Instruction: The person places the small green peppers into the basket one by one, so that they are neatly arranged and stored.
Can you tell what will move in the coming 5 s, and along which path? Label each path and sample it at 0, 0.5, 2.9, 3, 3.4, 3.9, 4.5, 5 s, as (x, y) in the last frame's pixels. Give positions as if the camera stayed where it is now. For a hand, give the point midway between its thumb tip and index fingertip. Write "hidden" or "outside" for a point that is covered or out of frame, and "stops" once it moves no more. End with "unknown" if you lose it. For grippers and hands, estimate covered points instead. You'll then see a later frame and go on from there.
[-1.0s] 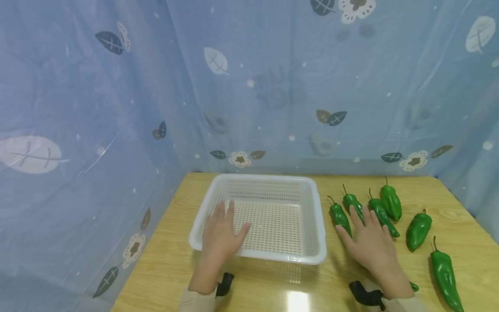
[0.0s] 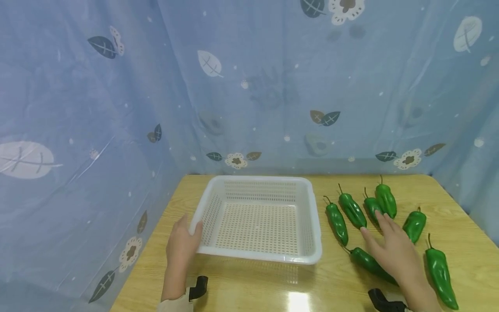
right hand: (372, 220) (395, 223) unknown

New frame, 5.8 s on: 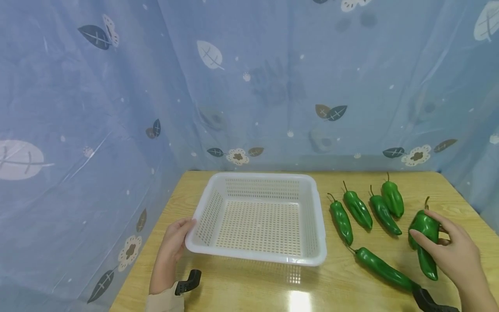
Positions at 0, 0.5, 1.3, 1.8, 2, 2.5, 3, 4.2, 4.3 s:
green pepper: (426, 243) (404, 230) (355, 205) (328, 196) (319, 195) (299, 193) (280, 195) (246, 198) (243, 199)
right hand: (422, 220) (399, 209) (346, 185) (319, 178) (311, 177) (291, 178) (272, 181) (239, 185) (236, 187)

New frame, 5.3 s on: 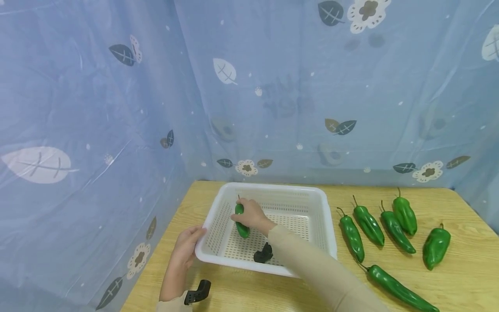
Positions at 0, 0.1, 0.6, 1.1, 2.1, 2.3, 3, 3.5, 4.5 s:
green pepper: (241, 220) (240, 221) (237, 224) (234, 225) stops
right hand: (234, 210) (234, 211) (231, 214) (228, 218) (228, 219) (228, 220) (229, 215) (234, 206) (260, 187)

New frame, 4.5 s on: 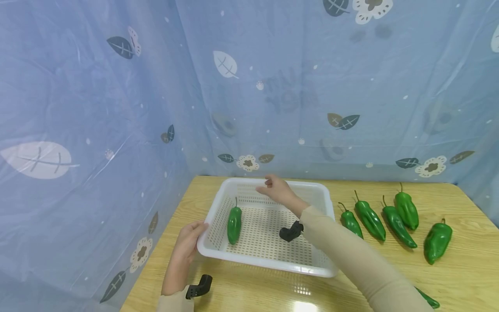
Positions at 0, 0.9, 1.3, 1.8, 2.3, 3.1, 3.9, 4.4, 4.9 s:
right hand: (262, 182) (284, 173) (304, 169) (341, 175) (371, 200) (375, 242) (375, 263) (373, 267) (372, 270)

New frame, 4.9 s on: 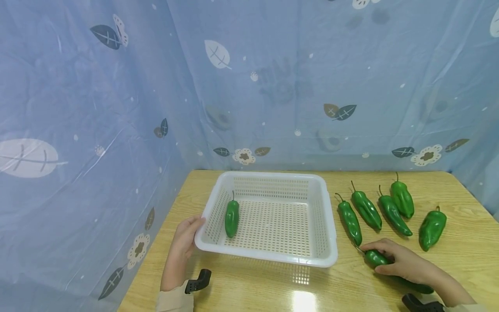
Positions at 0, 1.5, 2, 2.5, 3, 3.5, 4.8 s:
long green pepper: (395, 272) (393, 272) (390, 269) (383, 257) (374, 243) (369, 231) (328, 204)
right hand: (369, 260) (370, 257) (369, 251) (366, 236) (363, 222) (359, 211) (316, 183)

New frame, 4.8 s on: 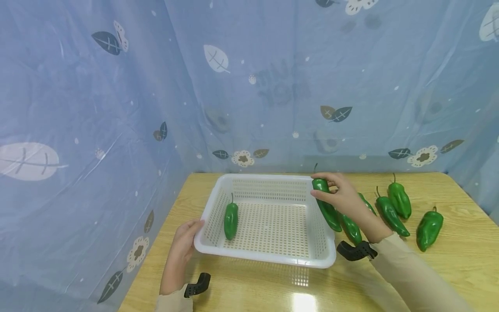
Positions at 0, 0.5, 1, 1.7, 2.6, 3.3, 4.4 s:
long green pepper: (326, 205) (306, 197) (288, 197) (270, 204) (255, 209) (249, 217) (243, 223)
right hand: (314, 184) (296, 180) (278, 180) (261, 187) (247, 194) (240, 204) (237, 211)

